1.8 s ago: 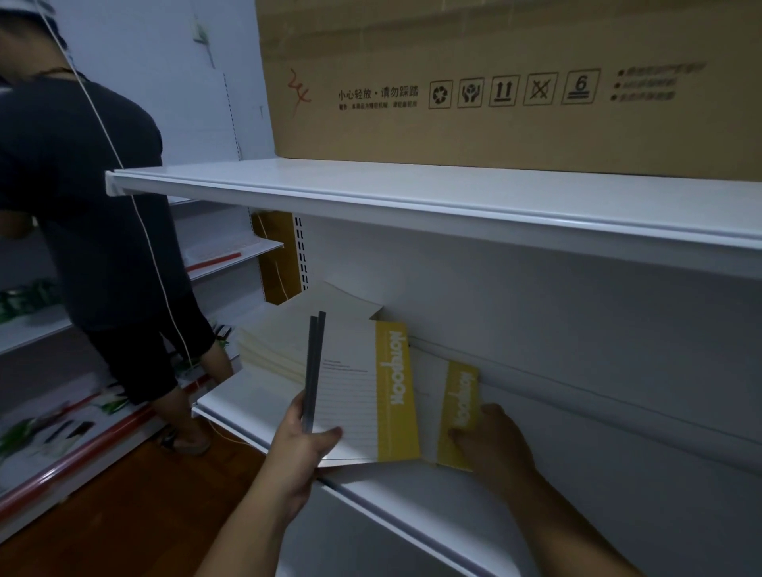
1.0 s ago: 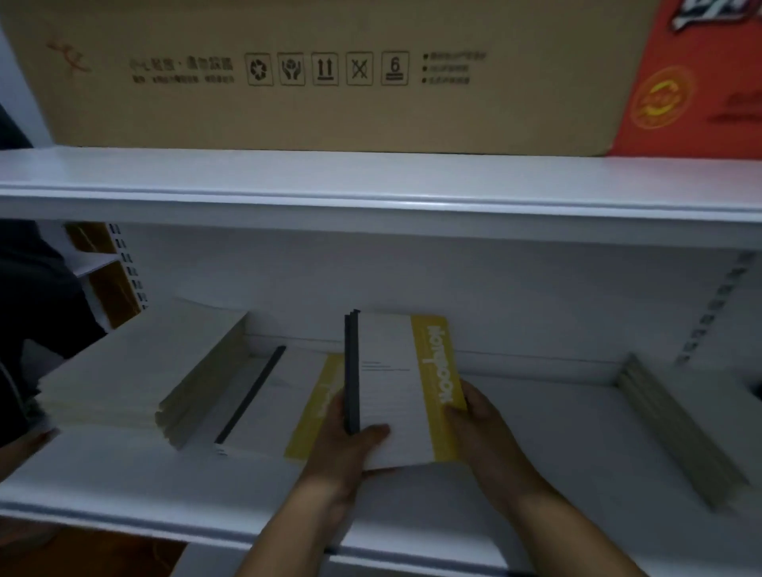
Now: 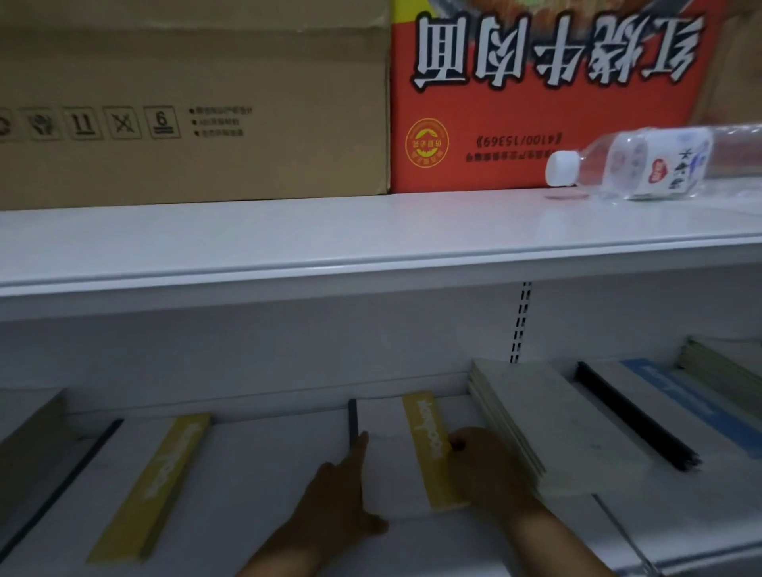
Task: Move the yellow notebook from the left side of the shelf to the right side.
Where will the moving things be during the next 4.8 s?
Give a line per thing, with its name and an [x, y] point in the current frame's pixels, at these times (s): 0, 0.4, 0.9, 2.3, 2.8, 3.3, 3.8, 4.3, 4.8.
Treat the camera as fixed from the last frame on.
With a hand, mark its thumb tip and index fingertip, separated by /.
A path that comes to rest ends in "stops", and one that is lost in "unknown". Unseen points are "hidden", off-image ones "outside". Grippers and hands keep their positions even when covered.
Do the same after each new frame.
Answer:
bunch of yellow notebooks: [107, 488] [107, 488] [107, 488] [107, 475] [40, 497] [62, 496] [48, 505] [38, 496] [242, 460]
yellow notebook: hidden hidden hidden hidden [146, 467] [205, 426] hidden hidden hidden
yellow notebook: hidden hidden hidden hidden hidden hidden [159, 458] [216, 453] hidden
left hand: [392, 519]/[360, 419] [391, 523]/[365, 417] [280, 464]/[263, 471] [58, 534]/[52, 474] outside [26, 563]/[0, 501] outside outside [217, 499]/[207, 450]
right hand: [455, 460]/[442, 460] [445, 461]/[437, 431] [315, 459]/[307, 453] [130, 484]/[137, 464] [127, 509]/[165, 511] [250, 431]/[241, 419] [141, 486]/[175, 472] [249, 444]/[237, 436] [290, 468]/[270, 456]

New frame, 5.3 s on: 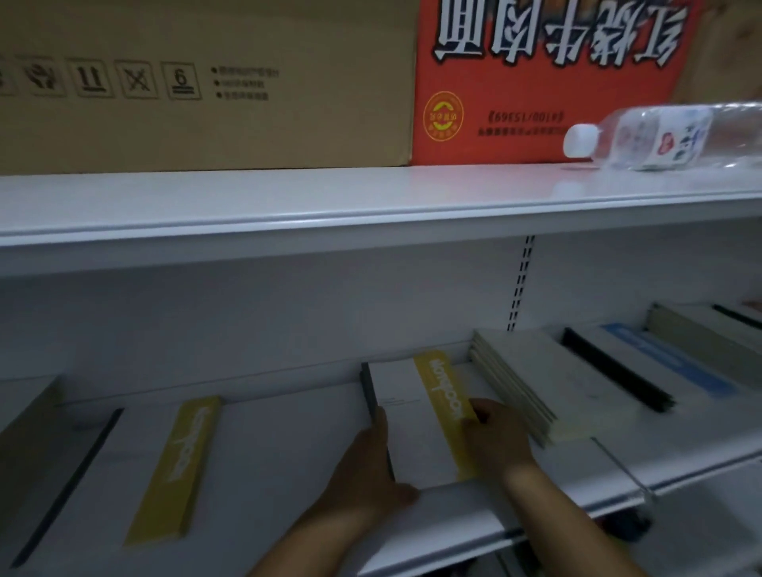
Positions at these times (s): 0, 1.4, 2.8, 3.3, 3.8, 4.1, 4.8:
bunch of yellow notebooks: [423, 420] [431, 401] stops
bunch of yellow notebooks: [125, 476] [142, 467] [51, 503] [57, 504] [58, 502] [39, 516] [169, 461]
yellow notebook: hidden hidden [180, 457] [184, 420] hidden hidden hidden
left hand: [426, 493]/[389, 396] [127, 518]/[95, 463] outside [61, 561]/[11, 509] outside outside [136, 533]/[98, 481]
right hand: [471, 432]/[450, 428] [150, 502]/[203, 447] [178, 507]/[211, 459] [229, 437]/[220, 418] [153, 471]/[200, 439] [178, 504]/[216, 461] [232, 475]/[222, 463]

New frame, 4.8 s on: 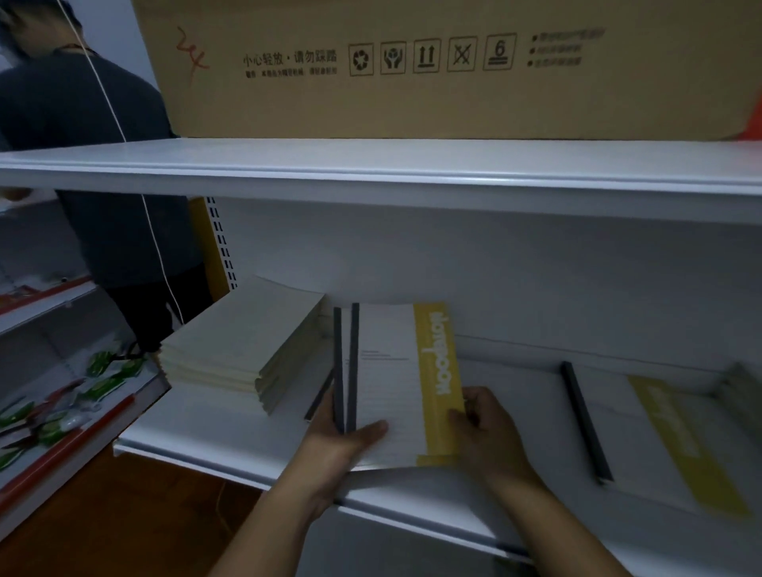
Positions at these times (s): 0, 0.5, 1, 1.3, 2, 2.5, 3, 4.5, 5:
bunch of yellow notebooks: [399, 384] [557, 409] [650, 436] [644, 437] [646, 430] stops
bunch of yellow notebooks: hidden [376, 385] [376, 385] [376, 385] [376, 385] [380, 387] [381, 366] [319, 384] [331, 386]
yellow notebook: hidden hidden hidden hidden hidden hidden hidden [398, 384] [439, 413]
left hand: [387, 428]/[362, 379] [549, 447]/[537, 404] [659, 517]/[620, 423] [635, 497]/[606, 413] [421, 406]/[405, 377] [365, 439]/[351, 399] [374, 412]/[355, 371] [301, 443]/[295, 382] [316, 442]/[305, 381]
right hand: [452, 416]/[448, 402] [630, 446]/[612, 409] [726, 481]/[693, 465] [721, 482]/[690, 459] [451, 415]/[453, 400] [392, 424]/[425, 398] [415, 396]/[417, 386] [385, 420]/[395, 393] [441, 424]/[482, 385]

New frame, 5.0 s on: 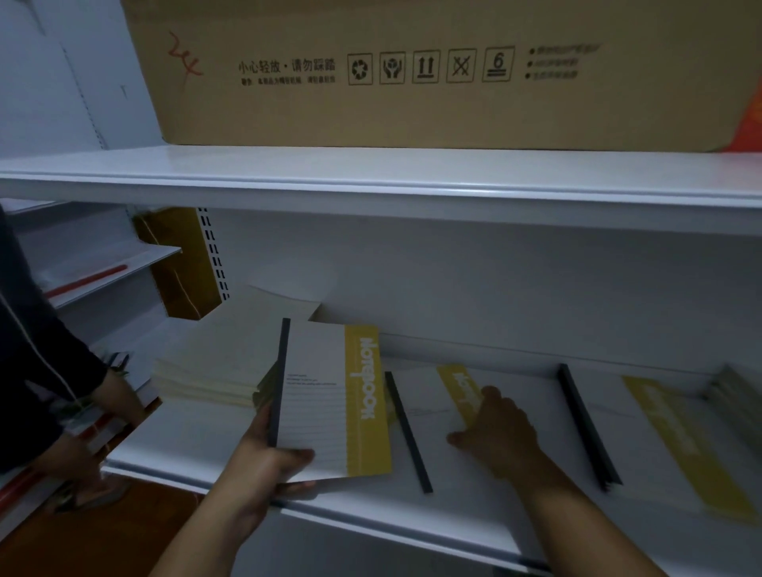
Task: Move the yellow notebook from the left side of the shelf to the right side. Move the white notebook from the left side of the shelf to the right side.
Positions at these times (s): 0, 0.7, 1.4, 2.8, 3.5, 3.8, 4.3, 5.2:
bunch of yellow notebooks: [332, 399] [335, 406] [326, 418] [452, 401] [648, 438] [632, 435] [658, 438] [658, 438]
yellow notebook: [441, 422] [478, 410] hidden hidden hidden hidden hidden hidden
bunch of white notebooks: [232, 339] [232, 339] [232, 339] [232, 339] [232, 339] [232, 339] [232, 339] [252, 342]
left hand: [317, 457]/[305, 394] [322, 464]/[306, 401] [311, 457]/[293, 409] [426, 430]/[415, 388] [660, 534]/[607, 400] [637, 504]/[615, 393] [564, 432]/[532, 387] [234, 409]/[236, 377]
right hand: [443, 433]/[482, 393] [499, 405]/[497, 388] [386, 404]/[417, 378] [493, 403]/[470, 382] [744, 452]/[714, 432] [707, 450]/[687, 448] [584, 406]/[577, 394] [260, 352]/[274, 375]

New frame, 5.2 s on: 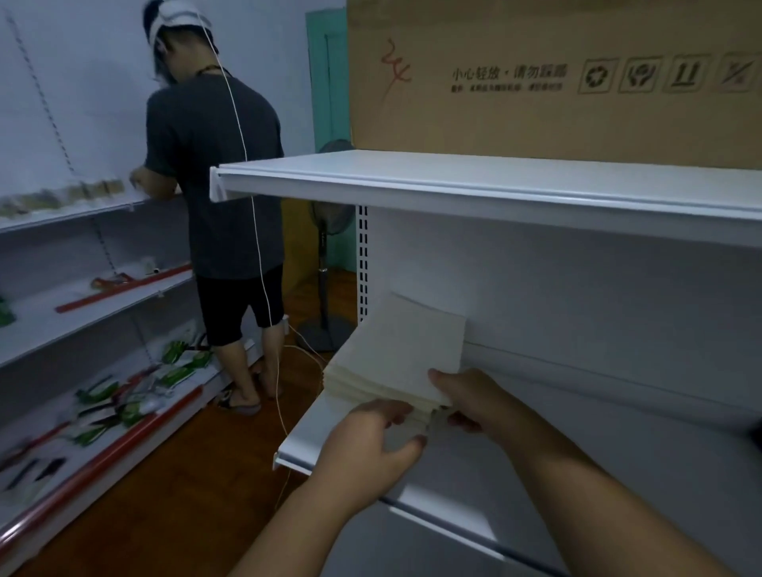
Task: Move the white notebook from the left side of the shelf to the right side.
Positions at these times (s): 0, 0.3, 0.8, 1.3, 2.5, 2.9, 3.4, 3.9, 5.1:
bunch of white notebooks: [399, 351] [470, 356] [408, 371] [353, 376] [361, 383] [348, 382] [397, 371] [594, 413] [722, 474]
left hand: [426, 427]/[415, 391] [426, 435]/[405, 404] [403, 438]/[374, 384] [345, 444]/[317, 382] [347, 448]/[313, 381] [333, 442]/[299, 378] [369, 425]/[331, 372] [556, 442]/[520, 395] [669, 542]/[619, 420]
right hand: [428, 366]/[435, 391] [506, 379]/[498, 378] [465, 384]/[445, 408] [416, 370]/[427, 392] [415, 370]/[432, 383] [473, 371]/[462, 366] [455, 391]/[444, 386] [614, 405]/[590, 387] [737, 491]/[725, 497]

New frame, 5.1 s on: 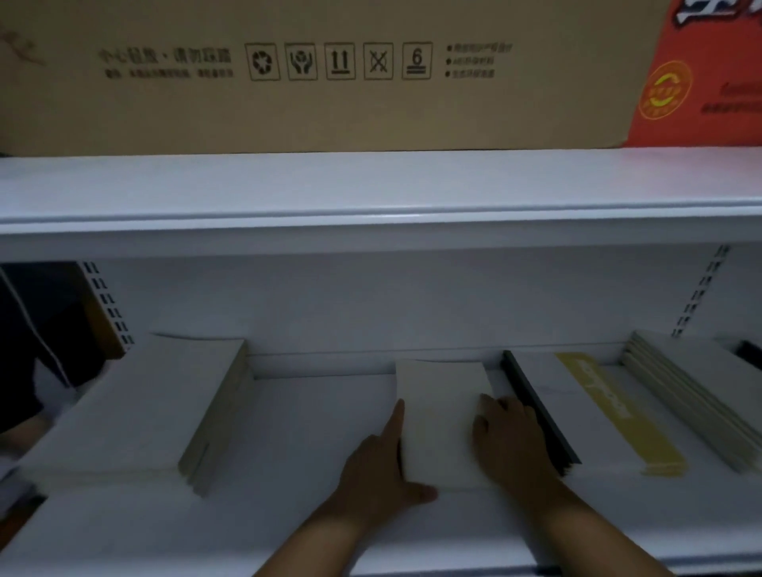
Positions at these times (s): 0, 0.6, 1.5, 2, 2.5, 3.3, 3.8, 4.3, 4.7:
bunch of white notebooks: [445, 422] [428, 427] [339, 473] stops
bunch of white notebooks: [143, 402] [143, 402] [165, 409] [146, 427] [61, 453] [91, 452] [91, 460] [49, 477] [134, 456]
white notebook: hidden hidden hidden hidden [196, 379] [252, 371] hidden hidden hidden
white notebook: hidden hidden hidden hidden hidden hidden [188, 377] [198, 402] [254, 405]
left hand: [435, 490]/[394, 391] [425, 490]/[415, 433] [136, 532]/[146, 488] [126, 502]/[96, 449] [54, 549]/outside [81, 527]/[31, 477] [54, 551]/[15, 494] outside [145, 510]/[115, 459]
right hand: [482, 421]/[485, 424] [479, 419]/[481, 432] [203, 420]/[219, 426] [197, 469]/[185, 469] [175, 430]/[194, 455] [307, 395]/[293, 411] [206, 410]/[212, 458] [227, 411]/[224, 430] [315, 422]/[301, 430]

